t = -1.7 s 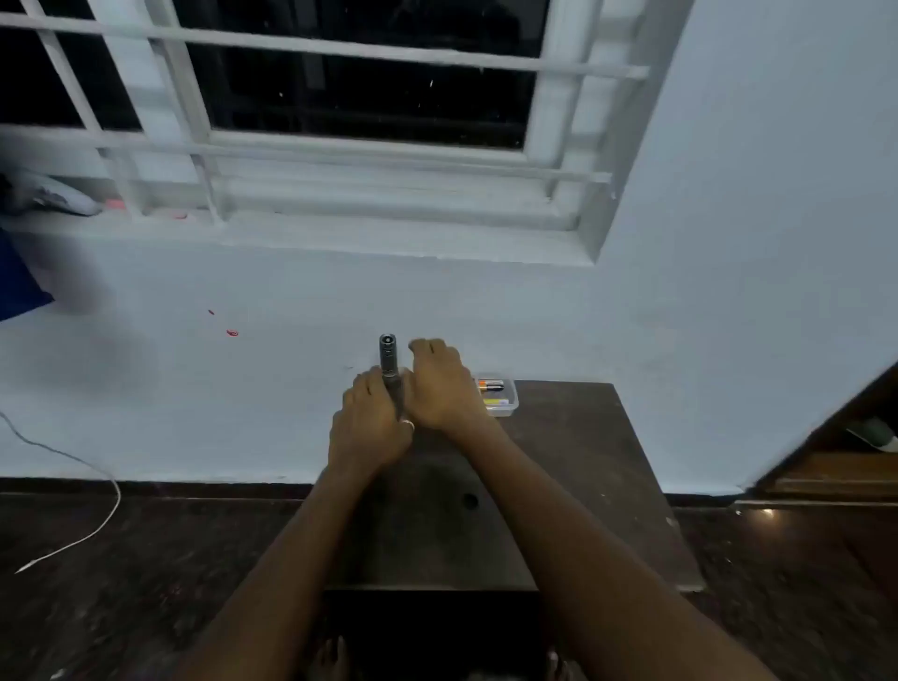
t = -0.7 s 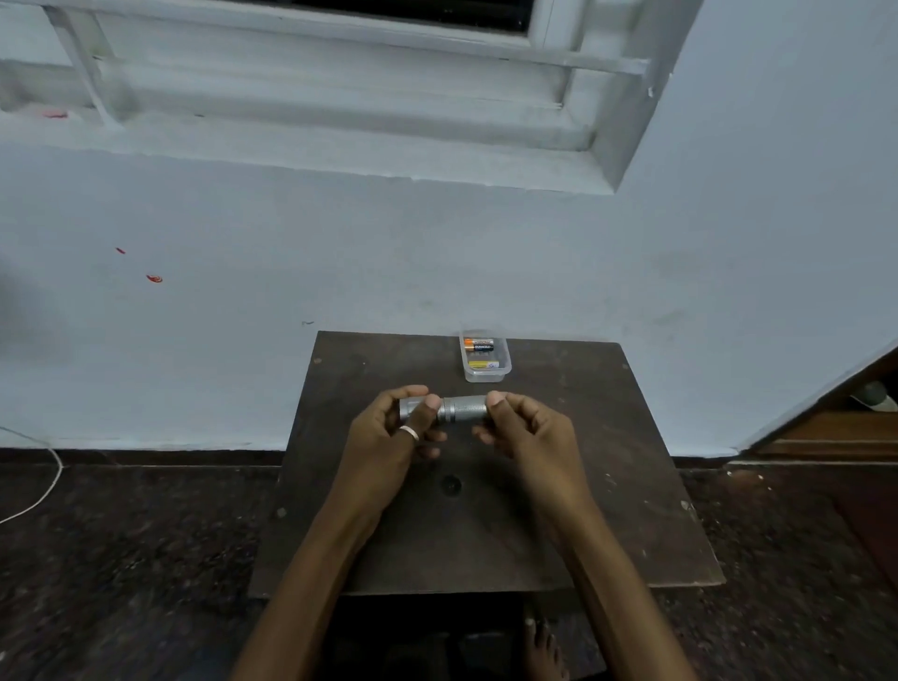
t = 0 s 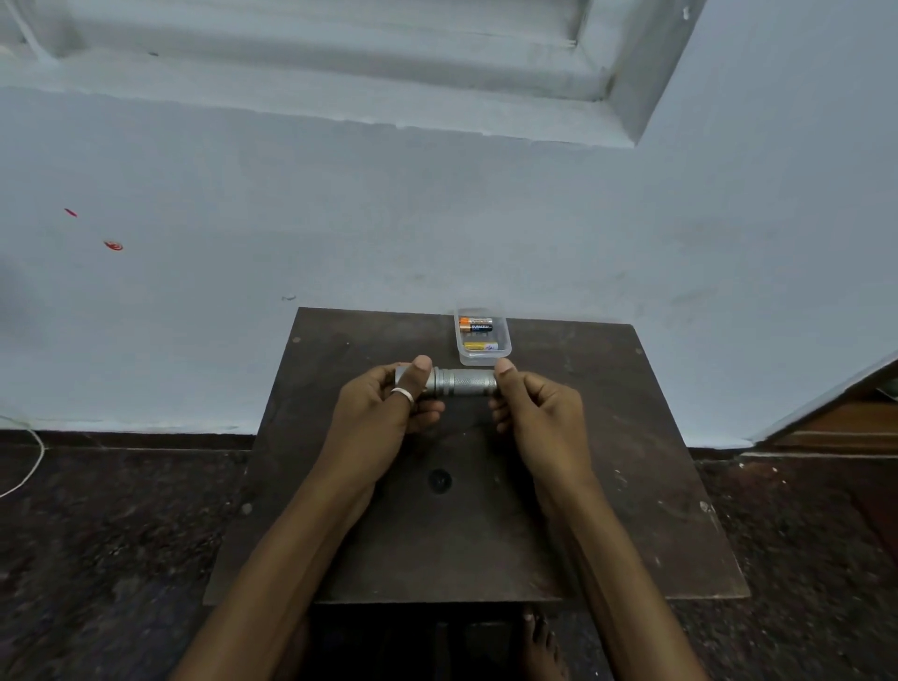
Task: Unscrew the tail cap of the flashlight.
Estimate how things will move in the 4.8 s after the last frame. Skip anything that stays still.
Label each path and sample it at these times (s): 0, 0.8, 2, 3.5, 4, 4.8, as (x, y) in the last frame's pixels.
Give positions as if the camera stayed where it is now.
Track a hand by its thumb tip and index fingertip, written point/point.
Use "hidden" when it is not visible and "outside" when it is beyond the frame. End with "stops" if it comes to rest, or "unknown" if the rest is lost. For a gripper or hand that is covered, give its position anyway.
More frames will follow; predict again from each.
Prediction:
left hand: (421, 357)/(433, 368) (413, 340)/(430, 364) (413, 347)/(424, 366) stops
right hand: (503, 361)/(489, 402) (508, 357)/(492, 384) (490, 386)/(487, 364) (496, 372)/(484, 369) (497, 370)/(483, 387) (491, 381)/(487, 367)

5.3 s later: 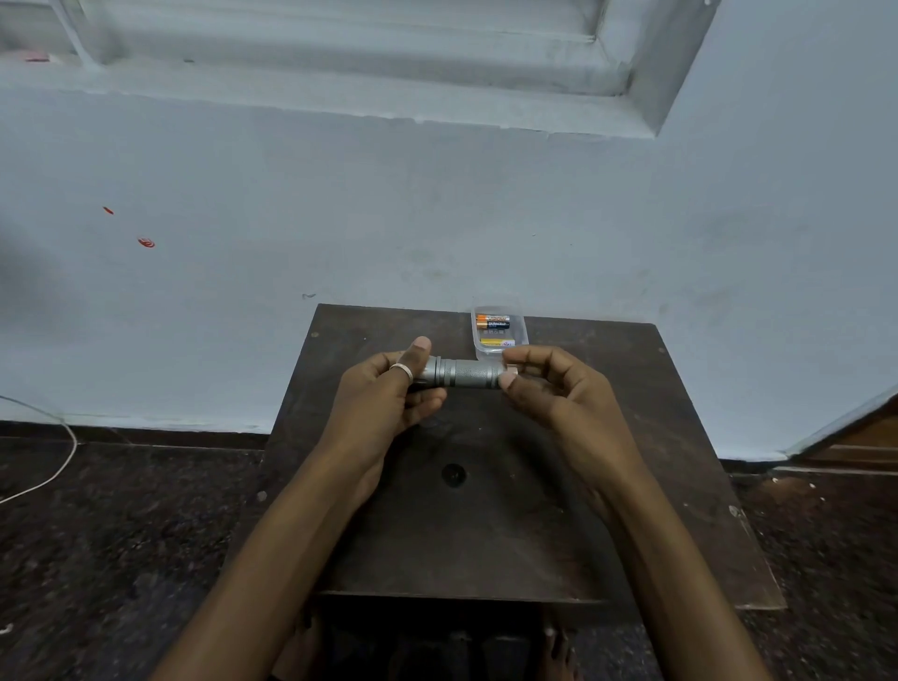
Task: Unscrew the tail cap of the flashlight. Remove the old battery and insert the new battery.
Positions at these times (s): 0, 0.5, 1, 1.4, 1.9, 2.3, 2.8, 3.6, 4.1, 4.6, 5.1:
silver flashlight body: (453, 372) (453, 373) (449, 370) (445, 366) (447, 367) (463, 351) (473, 349) (433, 343) (424, 370) stops
silver flashlight tail cap: (511, 372) (513, 376) (521, 376) (544, 398) hidden hidden hidden (549, 419) stops
black battery holder: hidden hidden hidden hidden hidden hidden hidden (569, 331) (573, 330) (524, 364) (530, 368)
red battery: hidden hidden hidden hidden hidden hidden hidden (567, 338) (571, 337) (524, 367) (533, 368)
left hand: (425, 337)/(435, 360) (427, 339)/(437, 360) (420, 336)/(433, 359) (417, 334)/(428, 351) (419, 333)/(428, 352) (443, 325)/(441, 315) (445, 339)/(437, 316) (441, 376)/(427, 342) (442, 406)/(423, 374) (457, 331)/(438, 300) (503, 354)/(513, 333)
right hand: (507, 377)/(504, 359) (510, 393)/(508, 365) (516, 386)/(519, 362) (543, 413)/(537, 389) (536, 394)/(550, 362) (518, 361)/(496, 359) (529, 365)/(514, 351) (592, 334)/(590, 326) (597, 335)/(597, 328) (549, 343)/(552, 344) (553, 337)/(560, 344)

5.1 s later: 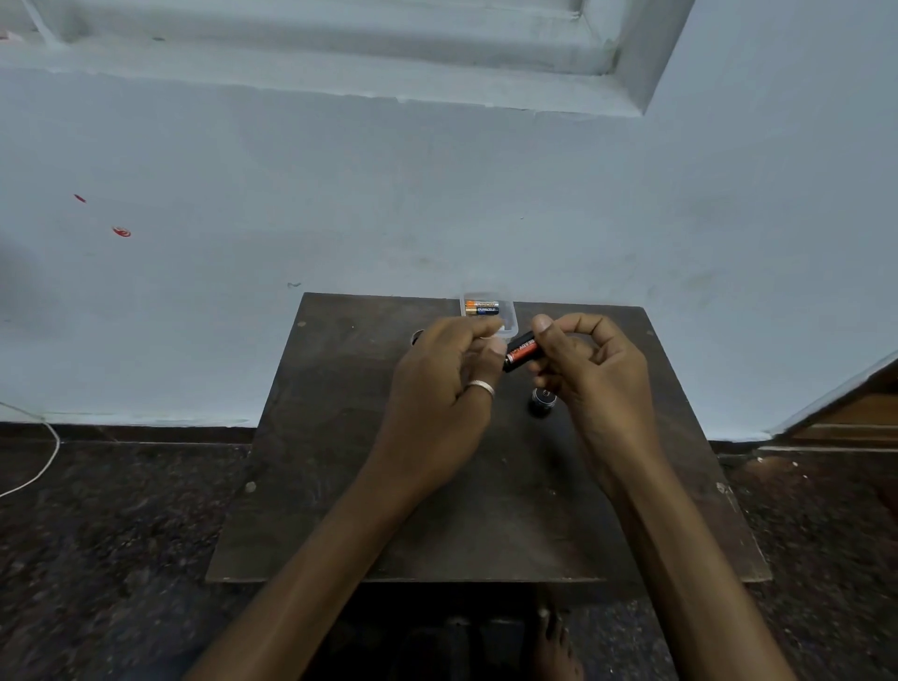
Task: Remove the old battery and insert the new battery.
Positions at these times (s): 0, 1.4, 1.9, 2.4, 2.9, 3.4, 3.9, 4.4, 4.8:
black battery holder: (521, 351) (496, 368) (500, 371) (496, 374) (494, 380) (491, 376) (491, 374) stops
red battery: (523, 351) (502, 368) (507, 372) (503, 372) (510, 356) (571, 379) hidden hidden hidden
left hand: (493, 337)/(502, 316) (492, 366)/(509, 367) (488, 375)/(501, 369) (487, 373)/(501, 372) (489, 371)/(503, 380) (485, 369)/(497, 379) (478, 368)/(502, 377) (484, 362)/(508, 370) (487, 365)/(513, 374)
right hand: (543, 319)/(550, 327) (502, 390)/(506, 340) (494, 390)/(513, 330) (501, 395)/(509, 341) (527, 343)/(513, 336) (572, 381)/(576, 393) (516, 364)/(527, 349) (482, 401)/(502, 351) (493, 391)/(505, 355)

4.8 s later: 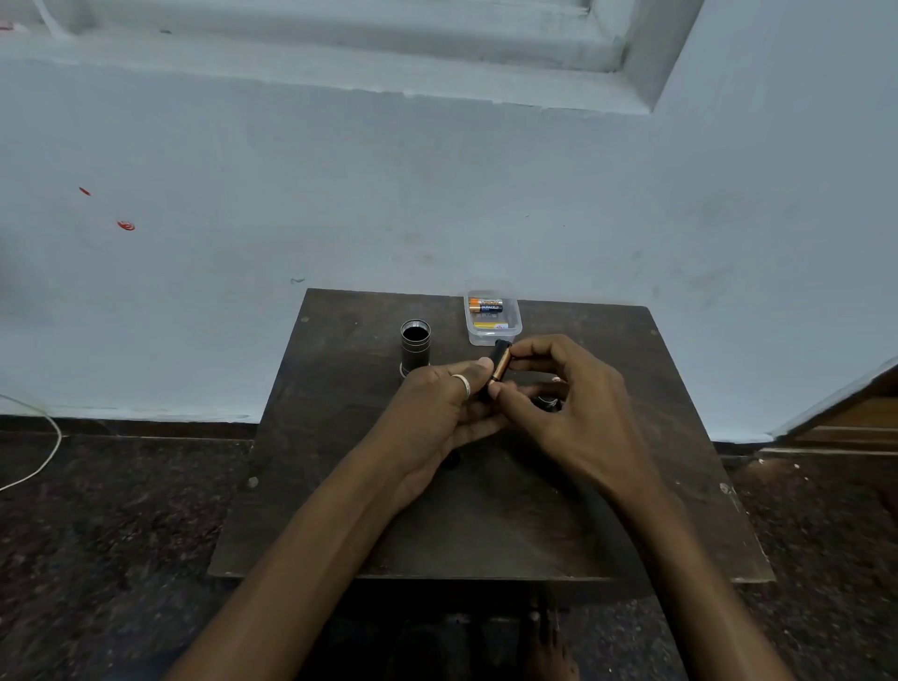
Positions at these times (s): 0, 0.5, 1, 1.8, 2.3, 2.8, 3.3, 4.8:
copper-colored battery: (501, 365) (502, 370) (505, 378) (544, 336) hidden hidden hidden hidden
copper-colored battery: hidden hidden hidden (492, 377) (493, 375) (487, 370) hidden (517, 353)
right hand: (497, 388)/(510, 352) (500, 388)/(511, 348) (497, 401)/(512, 361) (567, 327)/(543, 335) (580, 368)/(595, 395) (550, 348)/(550, 358) (484, 398)/(501, 347) (530, 346)/(538, 339)

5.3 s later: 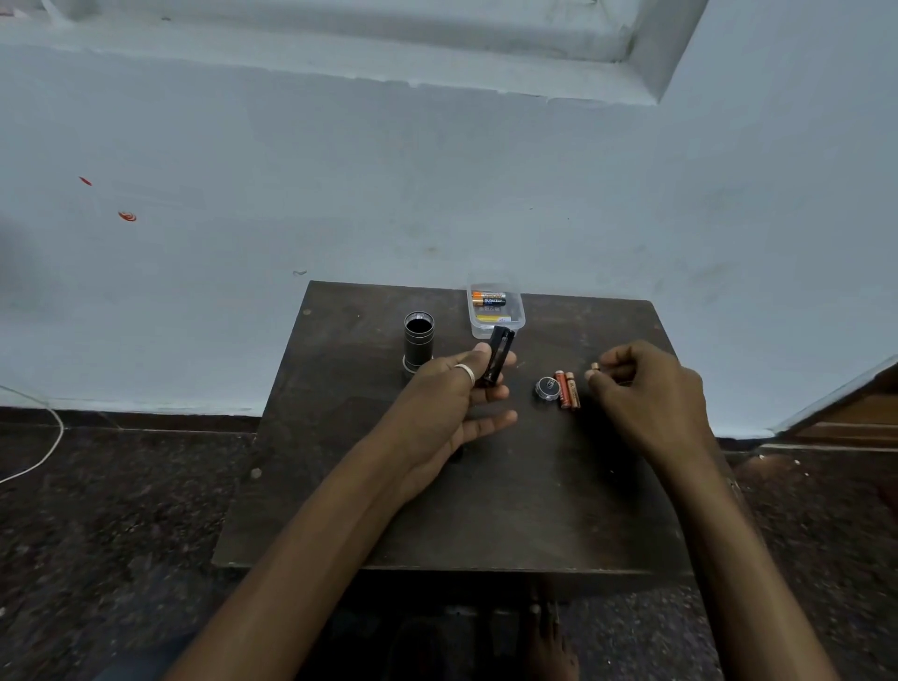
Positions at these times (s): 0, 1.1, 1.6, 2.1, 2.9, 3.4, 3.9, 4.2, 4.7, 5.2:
black battery holder: (495, 357) (484, 367) (485, 365) (483, 361) (495, 348) (504, 349) (502, 347) (497, 353) (492, 365) (495, 377)
copper-colored battery: (593, 371) (577, 389) stops
yellow and silver battery: (494, 319) (485, 316) (520, 280) (505, 345) (498, 346) (504, 345) (496, 345) (488, 345) (487, 363) (490, 372)
left hand: (485, 343)/(521, 356) (467, 355)/(502, 370) (471, 355)/(509, 369) (475, 351)/(506, 359) (492, 340)/(520, 349) (494, 344)/(528, 358) (488, 339)/(522, 354) (491, 345)/(520, 354) (484, 353)/(518, 368) (484, 363)/(518, 385)
right hand: (592, 370)/(600, 365) (497, 304)/(484, 312) (526, 279)/(528, 264) (511, 345)/(519, 338) (486, 377)/(514, 320) (496, 374)/(505, 340) (485, 378)/(504, 324) (482, 388)/(497, 321) (478, 400)/(494, 322) (500, 291)/(483, 286)

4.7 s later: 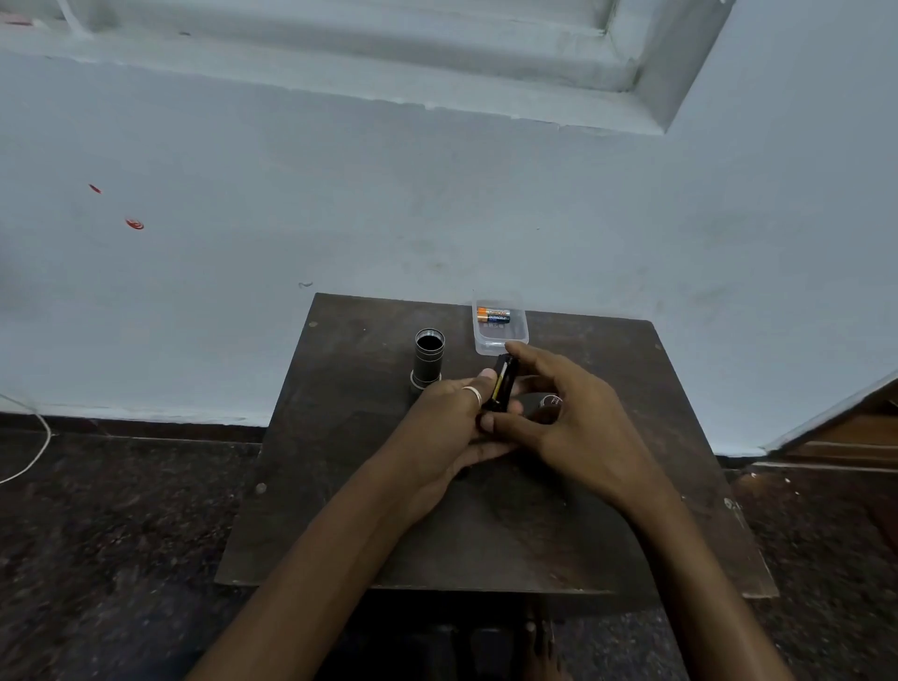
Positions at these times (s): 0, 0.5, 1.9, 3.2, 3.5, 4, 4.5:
black and copper battery: (494, 319) (494, 319) (526, 372) (513, 373) (512, 375) (515, 377) hidden
right hand: (487, 418)/(503, 340) (506, 308)/(489, 302) (531, 379)/(534, 377) (498, 406)/(515, 341) (505, 410)/(517, 341) (500, 412)/(534, 323) (543, 342)/(535, 317)

